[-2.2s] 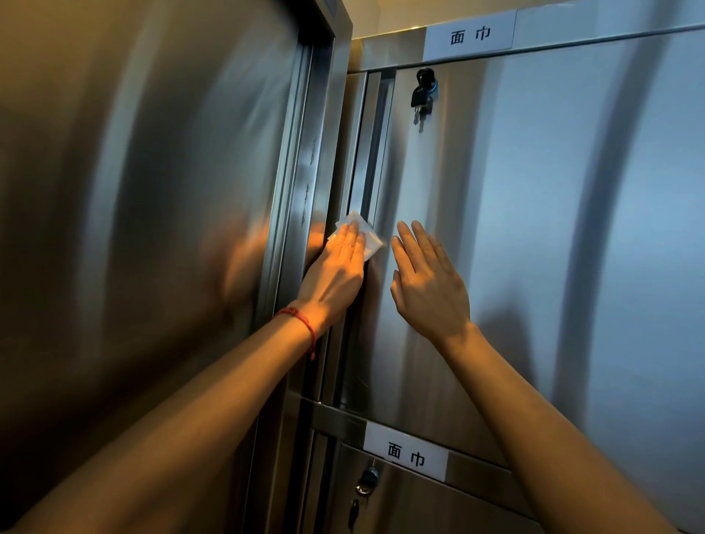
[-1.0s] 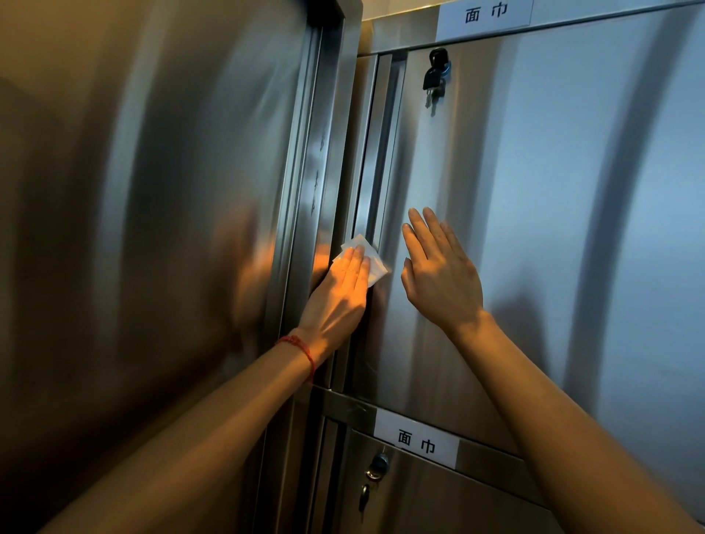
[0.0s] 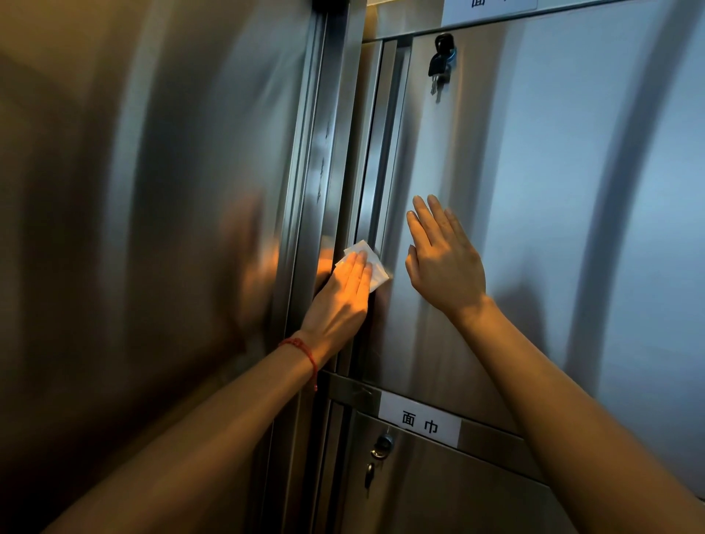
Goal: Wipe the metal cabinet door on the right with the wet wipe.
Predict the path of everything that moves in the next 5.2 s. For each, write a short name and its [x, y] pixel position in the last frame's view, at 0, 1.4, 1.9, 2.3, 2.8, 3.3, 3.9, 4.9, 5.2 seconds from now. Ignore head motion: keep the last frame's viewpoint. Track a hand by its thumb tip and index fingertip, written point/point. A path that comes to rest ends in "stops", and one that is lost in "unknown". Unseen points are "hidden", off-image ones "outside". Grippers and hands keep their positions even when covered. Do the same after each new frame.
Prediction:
white folded wet wipe: [365, 266] [356, 328] [351, 357] [356, 333] [356, 329] [355, 333] [352, 346] [353, 345] [360, 304]
left hand: [360, 285]/[373, 261] [348, 347]/[362, 325] [333, 391]/[349, 358] [342, 361]/[357, 336] [346, 347]/[359, 329] [340, 359]/[356, 332] [335, 376]/[350, 343] [335, 381]/[350, 347] [350, 321]/[359, 301]

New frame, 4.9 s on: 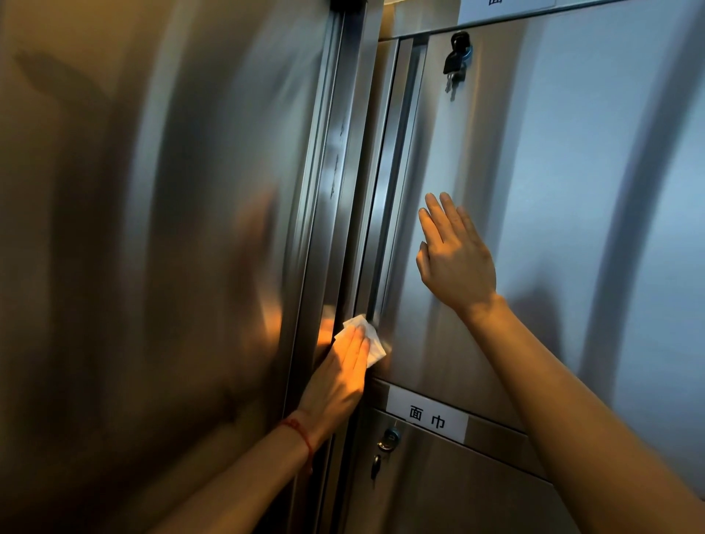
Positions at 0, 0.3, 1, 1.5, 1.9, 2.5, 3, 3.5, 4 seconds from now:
white folded wet wipe: [362, 339] [370, 299] [371, 290] [371, 294] [369, 302] [372, 284] [372, 282] [373, 284] [374, 275]
left hand: [344, 374]/[359, 341] [361, 314]/[369, 296] [364, 303]/[371, 286] [365, 309]/[373, 293] [354, 329]/[369, 300] [363, 300]/[375, 281] [365, 303]/[376, 277] [367, 300]/[377, 281] [367, 292]/[377, 274]

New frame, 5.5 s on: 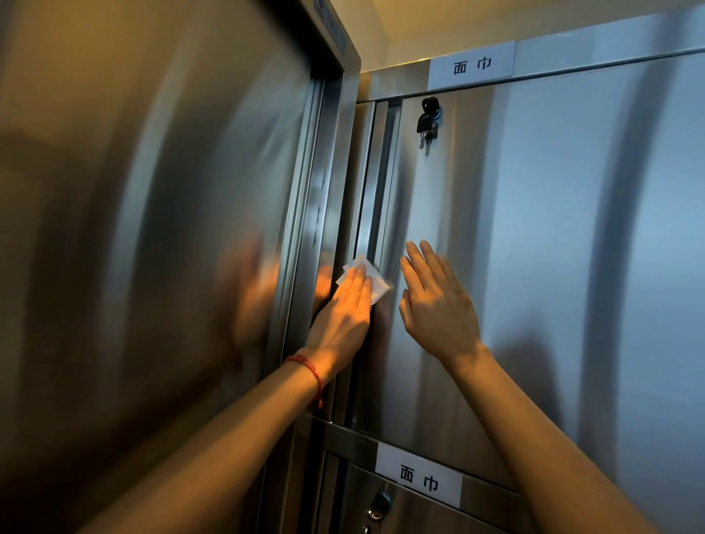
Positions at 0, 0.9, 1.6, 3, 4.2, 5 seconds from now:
white folded wet wipe: [365, 281] [376, 196] [376, 202] [369, 307] [377, 454] outside
left hand: [349, 316]/[361, 286] [370, 216]/[379, 181] [370, 226]/[379, 191] [357, 328]/[368, 307] [353, 494]/[367, 454] outside
right hand: [406, 293]/[409, 258] [404, 296]/[406, 260] [404, 296]/[407, 260] [403, 338]/[399, 299] [392, 463]/[385, 440] outside

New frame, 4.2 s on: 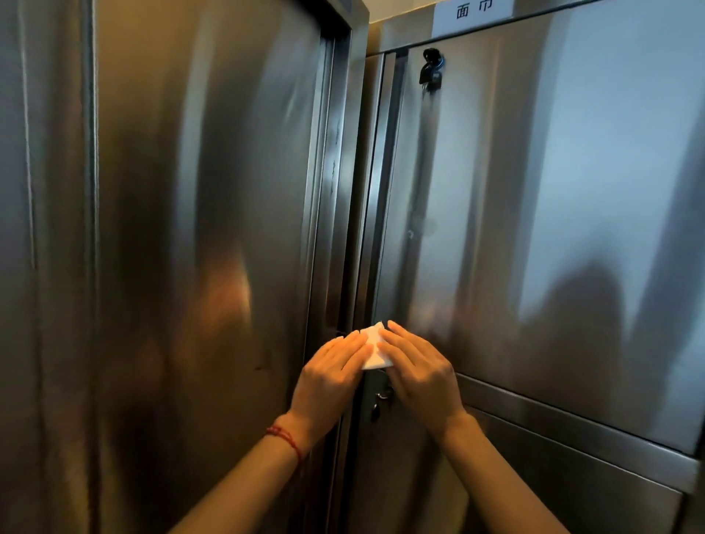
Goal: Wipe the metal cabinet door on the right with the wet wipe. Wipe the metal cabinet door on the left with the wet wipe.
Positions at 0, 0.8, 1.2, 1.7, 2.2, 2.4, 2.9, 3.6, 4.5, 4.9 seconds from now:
white folded wet wipe: [374, 347] [256, 464] outside hidden hidden hidden hidden hidden hidden hidden
left hand: [360, 373]/[368, 347] [247, 485]/[239, 447] outside unknown
right hand: [381, 348]/[381, 337] [267, 471]/[258, 445] outside unknown

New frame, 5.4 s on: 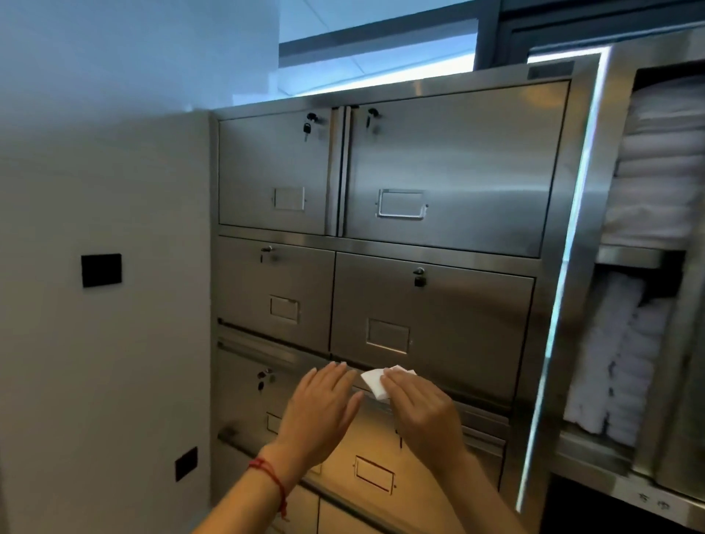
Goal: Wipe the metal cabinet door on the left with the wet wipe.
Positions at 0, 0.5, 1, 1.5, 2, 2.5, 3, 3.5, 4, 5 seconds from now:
white folded wet wipe: [381, 382] [346, 328] [350, 281] [341, 256] [334, 229] [336, 212] [340, 199] [349, 202] stops
left hand: [361, 396]/[360, 359] [327, 330]/[327, 311] [335, 285]/[334, 271] [331, 263]/[332, 252] [326, 237]/[327, 225] [325, 217]/[330, 209] [332, 214]/[335, 200] [332, 215]/[334, 198] [332, 215]/[329, 195] [326, 209]/[325, 192]
right hand: [384, 411]/[383, 381] [349, 348]/[347, 326] [354, 296]/[352, 279] [343, 264]/[342, 254] [334, 236]/[336, 227] [334, 217]/[339, 209] [339, 203]/[340, 194] [348, 213]/[344, 202] [344, 205]/[342, 197] [351, 209]/[345, 202]

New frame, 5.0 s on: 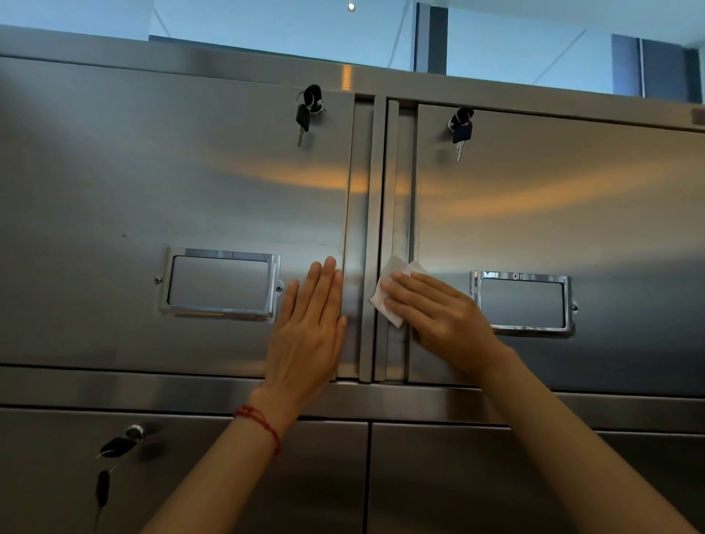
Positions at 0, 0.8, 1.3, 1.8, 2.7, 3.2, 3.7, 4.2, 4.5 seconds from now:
white folded wet wipe: [398, 290] [396, 291] [396, 285] [396, 281] [395, 267] [395, 253] [396, 242] stops
left hand: [342, 311]/[334, 271] [342, 311]/[333, 271] [342, 311]/[334, 271] [342, 312]/[333, 271] [342, 310]/[334, 268] [342, 281]/[333, 242] [344, 273]/[335, 234] [345, 265]/[334, 228] [345, 265]/[334, 228]
right hand: [400, 311]/[389, 296] [398, 320]/[385, 300] [401, 312]/[387, 291] [405, 305]/[387, 285] [402, 290]/[386, 271] [398, 280]/[386, 255] [400, 273]/[387, 244] stops

